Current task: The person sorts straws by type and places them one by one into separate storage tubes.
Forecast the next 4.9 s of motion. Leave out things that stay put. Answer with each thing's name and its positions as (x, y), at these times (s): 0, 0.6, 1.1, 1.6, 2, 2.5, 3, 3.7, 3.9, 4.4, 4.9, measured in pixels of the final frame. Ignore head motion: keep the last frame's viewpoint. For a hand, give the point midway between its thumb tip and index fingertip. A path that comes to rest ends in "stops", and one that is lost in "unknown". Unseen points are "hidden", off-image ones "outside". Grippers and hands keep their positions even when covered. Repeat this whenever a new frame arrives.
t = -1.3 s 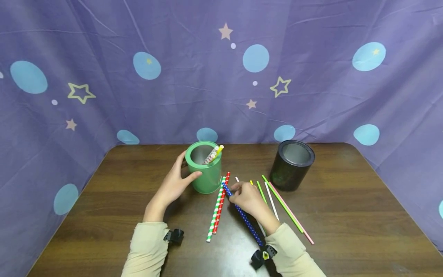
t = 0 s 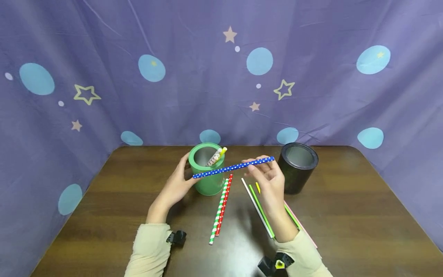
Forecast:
blue polka-dot straw: (233, 168) (232, 162) (224, 161) (215, 160) stops
red polka-dot straw: (224, 205) (224, 205) (224, 205) (224, 205) (224, 205) (224, 205) (224, 205) (232, 207) (235, 206) (239, 202) (239, 179)
right hand: (248, 163) (241, 162) (236, 164) (233, 167) (227, 177) (223, 190) (221, 194) (226, 197) (229, 197) (233, 192) (234, 171)

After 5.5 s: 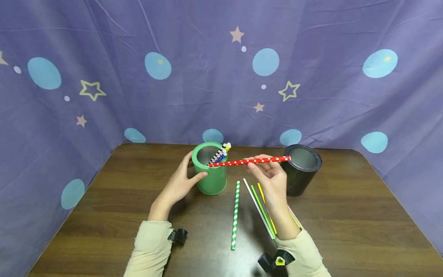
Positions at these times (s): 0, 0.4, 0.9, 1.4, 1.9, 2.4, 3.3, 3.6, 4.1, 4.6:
red polka-dot straw: (249, 162) (246, 162) (238, 162) (224, 159) (208, 161) stops
green and white striped straw: (236, 215) (236, 215) (236, 215) (236, 215) (236, 215) (236, 215) (236, 215) (241, 213) (241, 214) (245, 216)
right hand: (247, 162) (243, 160) (234, 161) (223, 158) (229, 157) (234, 169) (239, 190) (239, 193) (236, 196) (236, 198)

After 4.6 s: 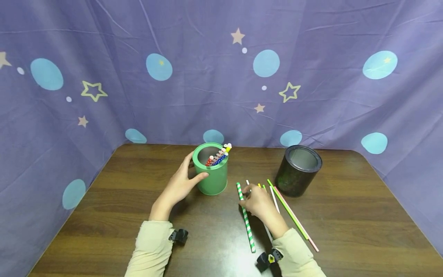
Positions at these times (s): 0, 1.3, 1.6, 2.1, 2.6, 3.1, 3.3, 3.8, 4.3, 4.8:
green and white striped straw: (246, 217) (248, 176) (252, 166) (252, 160) (239, 163) (222, 162) (215, 162) stops
right hand: (237, 198) (252, 163) (260, 160) (260, 159) (245, 164) (237, 167) (237, 166) (251, 161) (280, 156) (313, 154)

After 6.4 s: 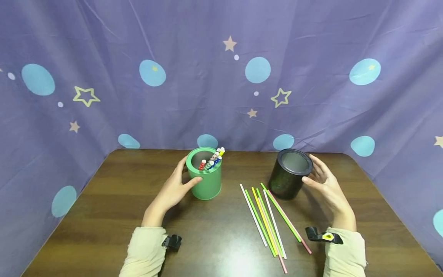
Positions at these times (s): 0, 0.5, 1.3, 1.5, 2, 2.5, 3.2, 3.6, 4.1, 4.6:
thin white straw: (253, 215) (253, 215) (253, 215) (253, 215) (253, 215) (253, 215) (253, 216) (234, 212) stops
left hand: (190, 166) (190, 169) (201, 199) (212, 200) (233, 197) (240, 191) stops

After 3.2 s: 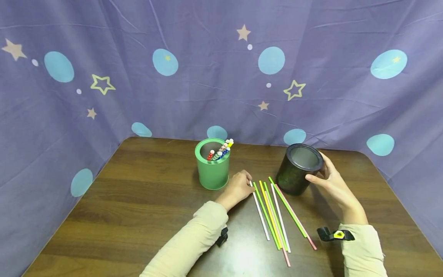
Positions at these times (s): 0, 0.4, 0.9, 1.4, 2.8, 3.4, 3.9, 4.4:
thin white straw: (259, 209) (241, 205) (240, 205) (240, 204) (268, 170) (280, 140) (295, 147) (294, 154)
left hand: (247, 184) (244, 185) (245, 186) (245, 186) (267, 153) (269, 130) (288, 137) (290, 145)

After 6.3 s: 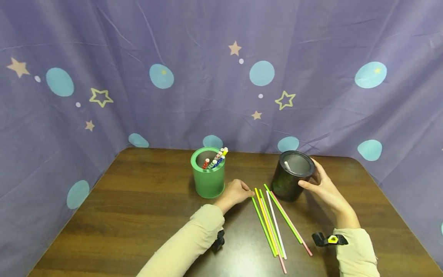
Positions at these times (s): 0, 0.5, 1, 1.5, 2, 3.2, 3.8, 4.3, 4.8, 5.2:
thin green straw: (262, 222) (259, 221) (251, 216) (240, 212) (236, 212) (259, 173) (286, 151) (297, 164) (293, 167) (293, 169)
left hand: (247, 193) (246, 194) (244, 192) (244, 191) (243, 194) (253, 144) (274, 140) (296, 157) (293, 157) (285, 157)

